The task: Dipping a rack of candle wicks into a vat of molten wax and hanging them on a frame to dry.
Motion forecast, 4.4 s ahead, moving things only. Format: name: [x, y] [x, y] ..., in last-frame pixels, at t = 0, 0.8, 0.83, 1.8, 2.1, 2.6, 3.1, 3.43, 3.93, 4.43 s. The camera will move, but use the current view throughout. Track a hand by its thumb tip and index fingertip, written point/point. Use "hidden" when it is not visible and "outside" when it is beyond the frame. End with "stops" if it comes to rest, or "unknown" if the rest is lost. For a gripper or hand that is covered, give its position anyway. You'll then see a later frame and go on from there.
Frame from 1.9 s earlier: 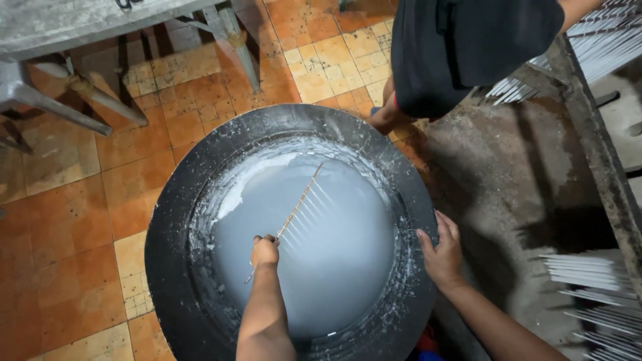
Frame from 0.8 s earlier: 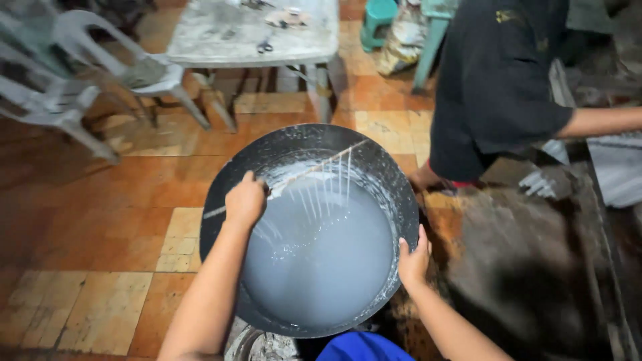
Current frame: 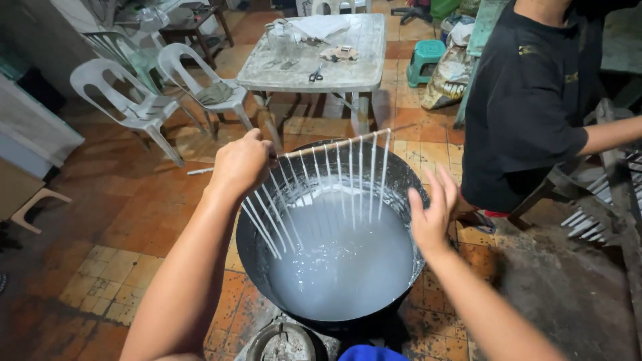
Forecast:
thin dark-ended stick of candle wicks: [306, 151] [322, 161] [321, 161] [336, 173] [340, 177] [353, 182] [348, 238] [335, 234] [339, 235] [330, 213]
left hand: [268, 168]/[268, 159] [204, 164]/[204, 155] [198, 168]/[199, 159] [252, 196]/[251, 192] [267, 196]/[266, 190] [297, 204]/[293, 193] [311, 251]/[307, 249] [323, 239]/[320, 238] [321, 249]/[319, 250] [311, 223]/[309, 222]
right hand: [410, 192]/[424, 174] [349, 161]/[351, 154] [350, 161]/[352, 154] [364, 172]/[366, 164] [364, 175]/[366, 169] [361, 185]/[364, 177] [424, 220]/[449, 199] [416, 265]/[441, 254] stops

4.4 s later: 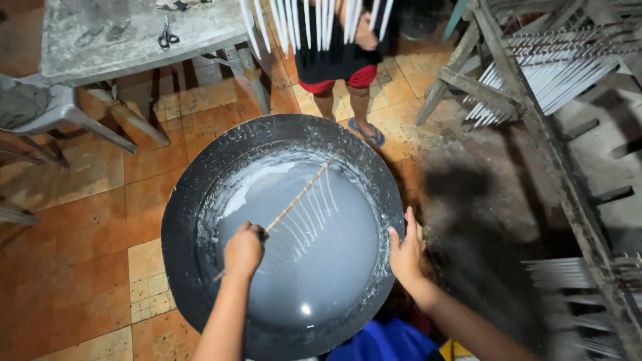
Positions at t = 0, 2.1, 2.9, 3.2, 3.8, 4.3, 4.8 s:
left hand: [266, 238]/[262, 236] outside outside unknown

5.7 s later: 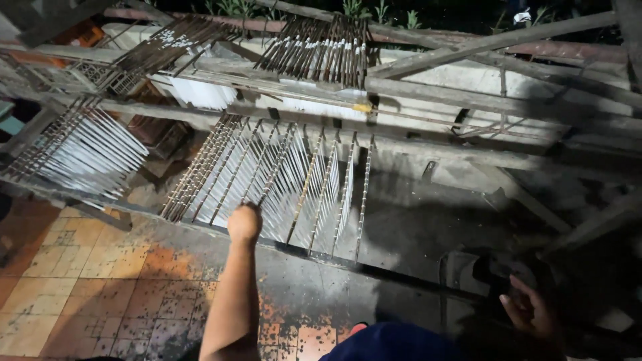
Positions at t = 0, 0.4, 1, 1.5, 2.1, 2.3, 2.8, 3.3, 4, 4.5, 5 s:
thin dark-ended stick of candle wicks: [273, 172] [283, 178] [285, 185] [285, 183] [281, 187] [281, 187] [281, 187] [281, 187] [281, 187] hidden hidden
light bamboo stick of candle wicks: [305, 189] [305, 189] [305, 189] [305, 189] [305, 189] [305, 189] [294, 170] [206, 135] outside outside outside
left hand: [258, 208]/[255, 212] [266, 221]/[262, 224] [273, 230]/[268, 229] [271, 232]/[265, 233] [279, 222]/[267, 223] [295, 231]/[288, 232] [276, 222]/[274, 225] [149, 253]/[140, 265] outside outside outside
right hand: [505, 297]/[510, 281] [505, 297]/[508, 283] [495, 294]/[502, 285] [497, 293]/[508, 287] [499, 293]/[510, 289] [501, 302]/[507, 290] [495, 301]/[501, 285] [493, 284]/[490, 264] [356, 348]/[342, 349] outside outside

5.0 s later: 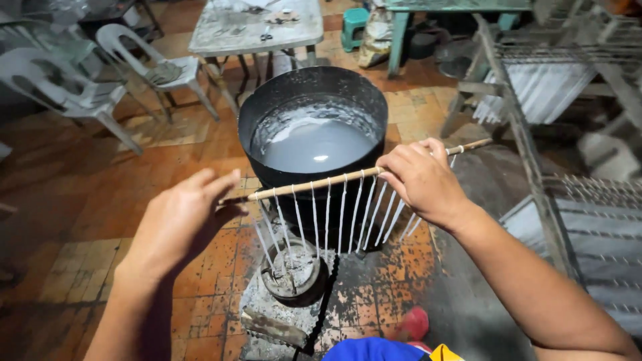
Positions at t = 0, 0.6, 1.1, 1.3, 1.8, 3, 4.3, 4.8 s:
light bamboo stick of candle wicks: [346, 178] [362, 85] [329, 11] [315, 26] [314, 125] [317, 157] [293, 22] outside
left hand: [246, 210]/[247, 181] [328, 105]/[322, 106] [294, 39]/[289, 38] [287, 53]/[283, 51] [300, 137]/[298, 138] [308, 165]/[307, 165] [274, 30]/[271, 35] [270, 6]/[260, 10]
right hand: [380, 173]/[382, 170] [384, 84]/[383, 49] [472, 62]/[481, 42] [427, 89]/[435, 77] [383, 134]/[394, 133] [387, 138]/[395, 136] [386, 129]/[396, 120] [389, 127]/[394, 122]

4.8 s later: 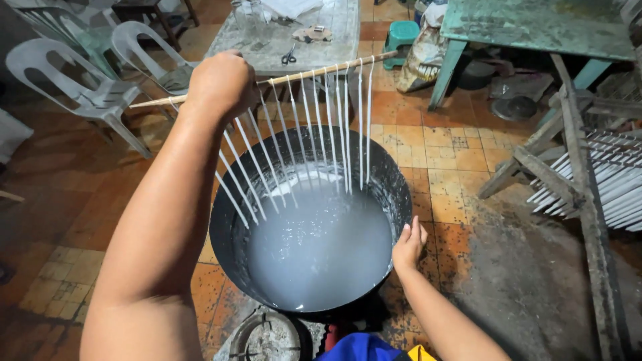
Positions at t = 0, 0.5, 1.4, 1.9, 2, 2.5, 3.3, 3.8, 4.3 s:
light bamboo stick of candle wicks: [271, 82] [271, 132] [311, 223] [318, 219] [317, 214] [309, 183] [284, 155] [287, 147] [285, 144]
left hand: [254, 84]/[242, 84] [247, 132]/[246, 133] [304, 225]/[301, 226] [309, 223]/[306, 223] [308, 217]/[306, 217] [298, 189]/[295, 189] [258, 166]/[259, 164] [217, 163]/[217, 145] [174, 190]/[171, 169]
right hand: [409, 225]/[417, 216] [408, 227]/[417, 218] [414, 239]/[421, 226] [417, 238]/[424, 226] [415, 236]/[423, 224] [412, 223]/[430, 217] [332, 145]/[333, 131] [326, 140]/[330, 130] [330, 135]/[334, 124]

